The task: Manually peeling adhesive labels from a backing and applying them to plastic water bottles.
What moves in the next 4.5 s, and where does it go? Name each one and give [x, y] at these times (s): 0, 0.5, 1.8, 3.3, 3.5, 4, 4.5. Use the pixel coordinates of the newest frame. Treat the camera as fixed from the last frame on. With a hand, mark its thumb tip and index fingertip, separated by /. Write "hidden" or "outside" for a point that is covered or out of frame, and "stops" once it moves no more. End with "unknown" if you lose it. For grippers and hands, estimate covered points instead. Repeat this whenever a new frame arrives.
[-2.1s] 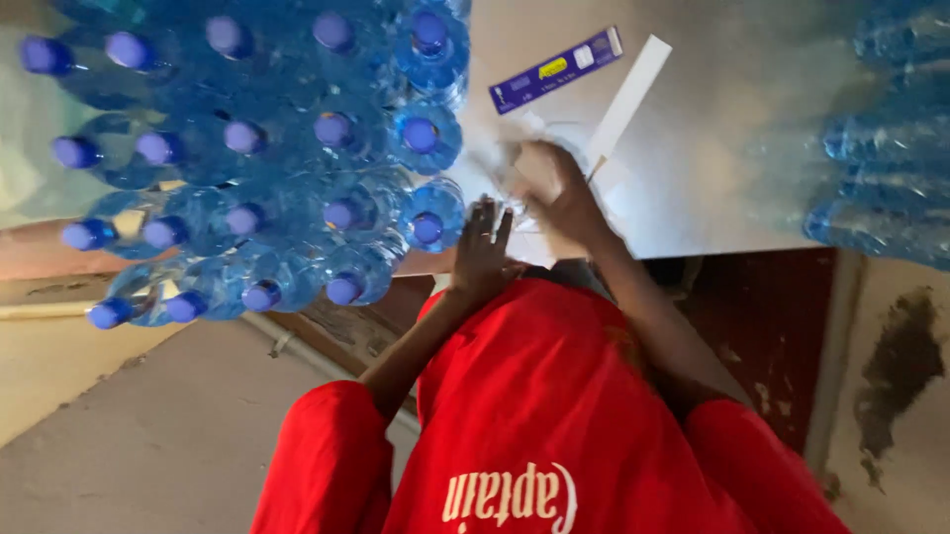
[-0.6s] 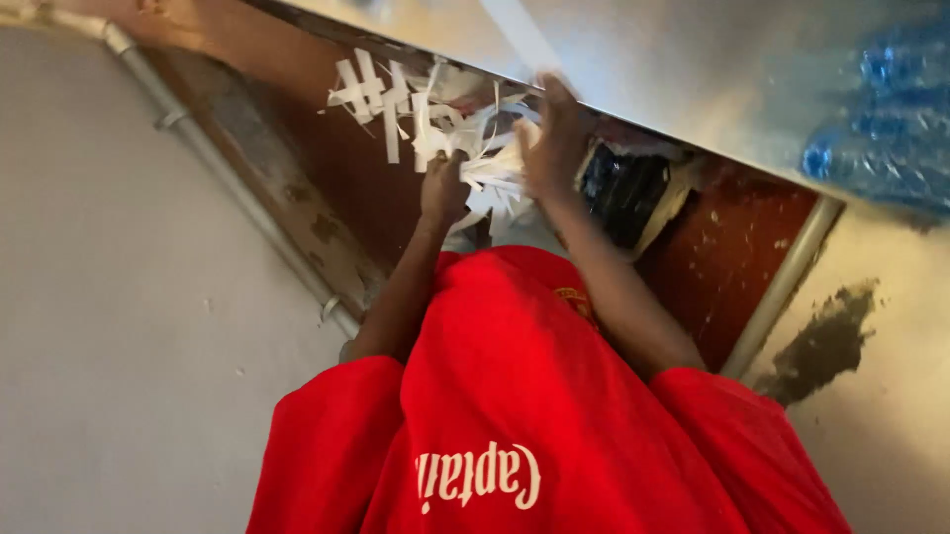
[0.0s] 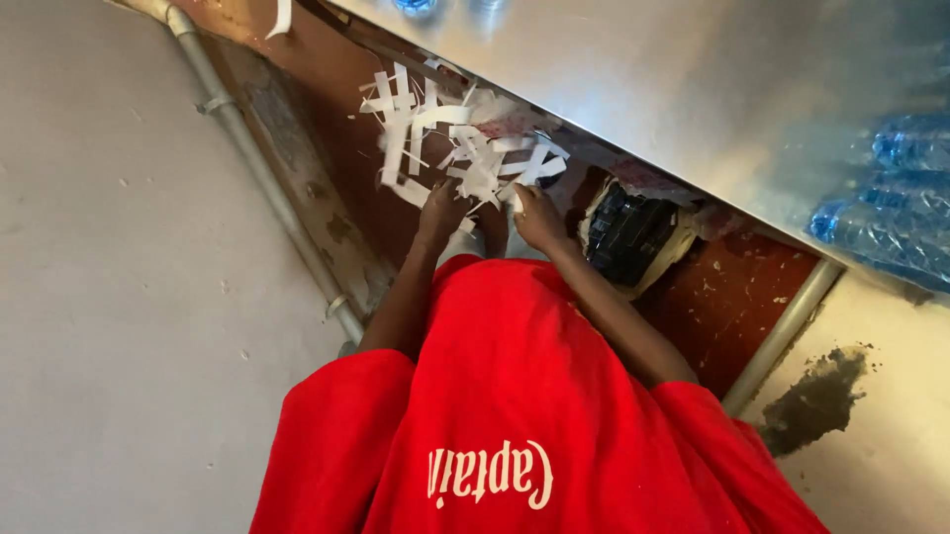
curled white backing strip: hidden hidden hidden hidden hidden outside [678, 122]
left hand: [469, 199]/[462, 177] [499, 192]/[494, 177] outside outside outside outside [648, 36]/[634, 22]
right hand: [516, 213]/[512, 182] outside [635, 18]/[646, 12] outside outside outside outside

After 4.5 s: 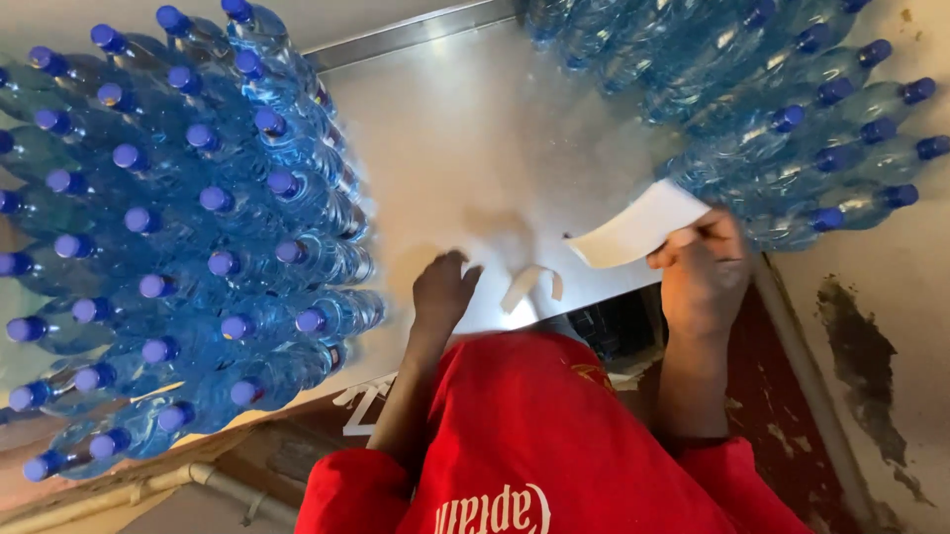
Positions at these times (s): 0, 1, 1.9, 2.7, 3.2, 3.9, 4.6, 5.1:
purple bottle label: [638, 227] [525, 223] [554, 248] [903, 288] [728, 227] [512, 190] [526, 261] [537, 245]
clear water bottle with blue cap: hidden hidden hidden [738, 140] [759, 131] [549, 139] [560, 166] [578, 150]
left hand: [479, 268]/[466, 263] [498, 208]/[497, 208] [564, 233]/[547, 212] [477, 265]/[465, 269] [732, 182]/[721, 131] [548, 227]/[506, 205] [505, 245]/[494, 247] [522, 232]/[515, 237]
right hand: [673, 234]/[678, 240] [599, 241]/[587, 242] [573, 235]/[574, 225] outside [764, 273]/[766, 279] [563, 215]/[569, 192] [577, 252]/[573, 262] [584, 231]/[582, 245]

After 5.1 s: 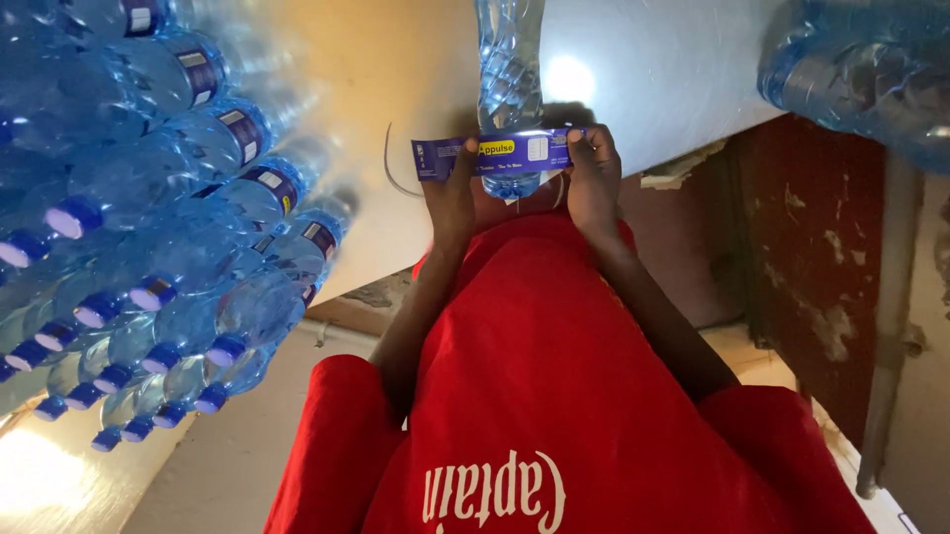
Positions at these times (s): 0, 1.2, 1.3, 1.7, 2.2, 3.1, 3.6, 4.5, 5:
purple bottle label: [499, 153] [501, 149] [498, 150] [489, 150] [480, 155] [456, 252] [324, 365] hidden hidden
curled white backing strip: [583, 170] [583, 170] [583, 170] [583, 170] [583, 170] [583, 170] [583, 170] [583, 170] [586, 217]
thin curved paper sliver: [389, 168] [389, 168] [389, 168] [389, 168] [389, 168] hidden hidden [393, 200] hidden
clear water bottle with blue cap: [509, 77] [510, 53] [508, 58] [483, 73] [471, 112] [228, 417] outside [263, 366] [275, 366]
left hand: [474, 135]/[471, 131] [474, 137]/[475, 141] [468, 135]/[469, 139] [461, 133]/[463, 137] [460, 142]/[466, 144] [396, 206]/[411, 187] [305, 288]/[299, 274] [361, 270]/[334, 281] [425, 280]/[409, 274]
right hand: [570, 126]/[567, 147] [559, 115]/[549, 138] [547, 121]/[542, 141] [528, 113]/[512, 117] [517, 78]/[516, 69] [493, 116]/[371, 97] [308, 311]/[237, 279] [438, 191]/[406, 156] [525, 219]/[527, 203]

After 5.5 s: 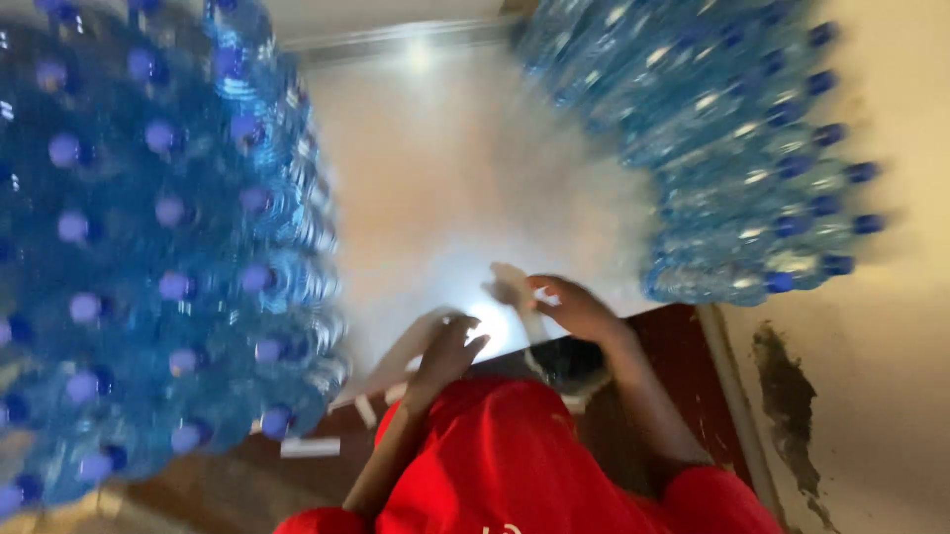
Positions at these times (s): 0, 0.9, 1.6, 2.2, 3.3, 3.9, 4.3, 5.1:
thick stack of purple labels: hidden hidden [512, 220] [526, 229] [436, 217] [730, 220] hidden hidden
thin stack of purple labels: hidden hidden hidden hidden [509, 274] [544, 298] [544, 298] [529, 268]
left hand: [486, 335]/[479, 320] [601, 271]/[603, 249] [546, 242]/[533, 218] [565, 246]/[531, 227] [436, 202]/[444, 203] [527, 220]/[581, 193] [557, 230]/[562, 228] [474, 266]/[473, 267]

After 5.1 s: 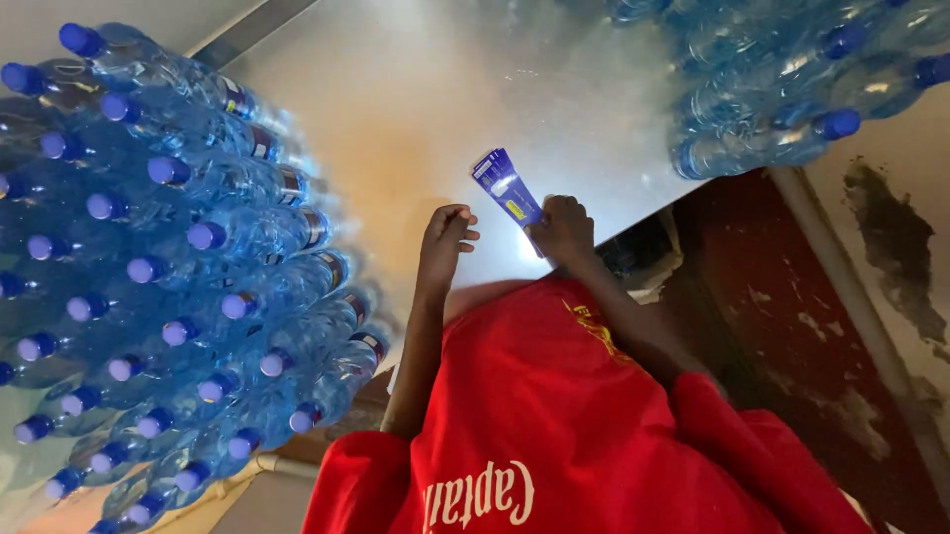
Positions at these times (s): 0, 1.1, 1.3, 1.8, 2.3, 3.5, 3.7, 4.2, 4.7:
thin stack of purple labels: [512, 200] [526, 216] stops
purple bottle label: hidden [496, 198] [504, 216] [516, 223] [645, 167] [369, 268] [134, 359] [492, 126] [652, 123]
flat white backing strip: hidden hidden hidden hidden [409, 273] [429, 286] [429, 286] [429, 286] hidden
narrow white backing strip: hidden hidden hidden hidden hidden [486, 215] [473, 229] hidden hidden
left hand: [464, 210]/[468, 209] [487, 179]/[471, 158] [491, 194]/[469, 182] [528, 232]/[502, 207] [414, 286]/[403, 281] [311, 266]/[315, 276] [93, 406]/[81, 409] [549, 193]/[525, 156] outside
right hand: [530, 225]/[539, 223] [536, 222]/[534, 201] [526, 226]/[524, 216] [524, 227]/[526, 232] [705, 177]/[703, 171] [526, 192]/[518, 199] [461, 242]/[452, 243] [545, 181]/[557, 164] [713, 161]/[716, 145]

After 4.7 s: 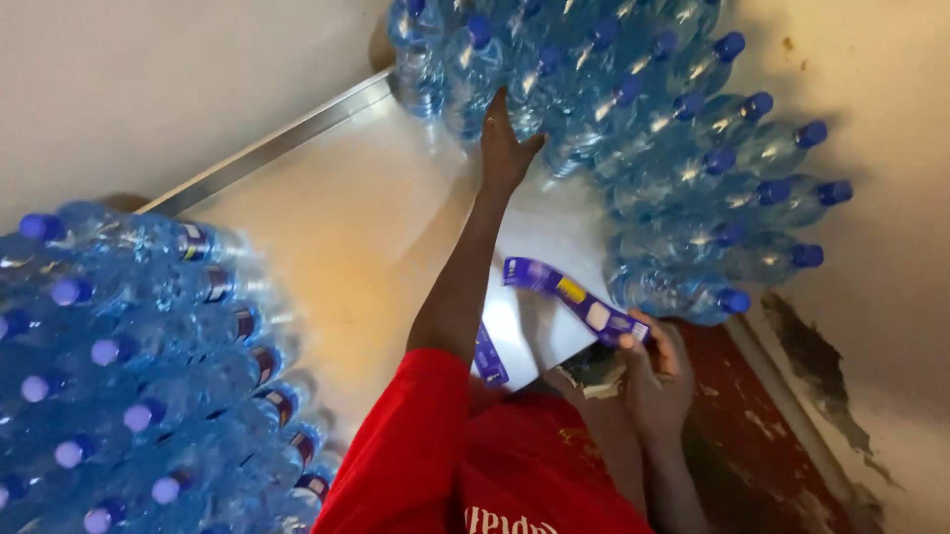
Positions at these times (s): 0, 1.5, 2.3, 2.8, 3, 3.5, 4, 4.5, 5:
purple bottle label: [573, 294] [391, 347] [393, 336] [402, 338] [399, 339] [389, 343] [388, 345] [380, 336] [396, 357]
clear water bottle with blue cap: [473, 82] [375, 289] [377, 291] [386, 292] [383, 295] [371, 301] [367, 306] [357, 293] [385, 280]
left hand: [542, 132]/[500, 89] [376, 349]/[380, 356] [379, 342]/[376, 354] [383, 335]/[380, 352] [380, 337]/[379, 349] [370, 340]/[375, 343] [380, 355]/[389, 349] [354, 341]/[363, 345] [343, 344]/[362, 327]
right hand: [626, 334]/[629, 315] [425, 321]/[430, 331] [420, 302]/[427, 317] [434, 300]/[438, 312] [425, 305]/[427, 314] [393, 307]/[399, 312] [384, 341]/[385, 307] [338, 276]/[357, 267] [414, 244]/[347, 251]

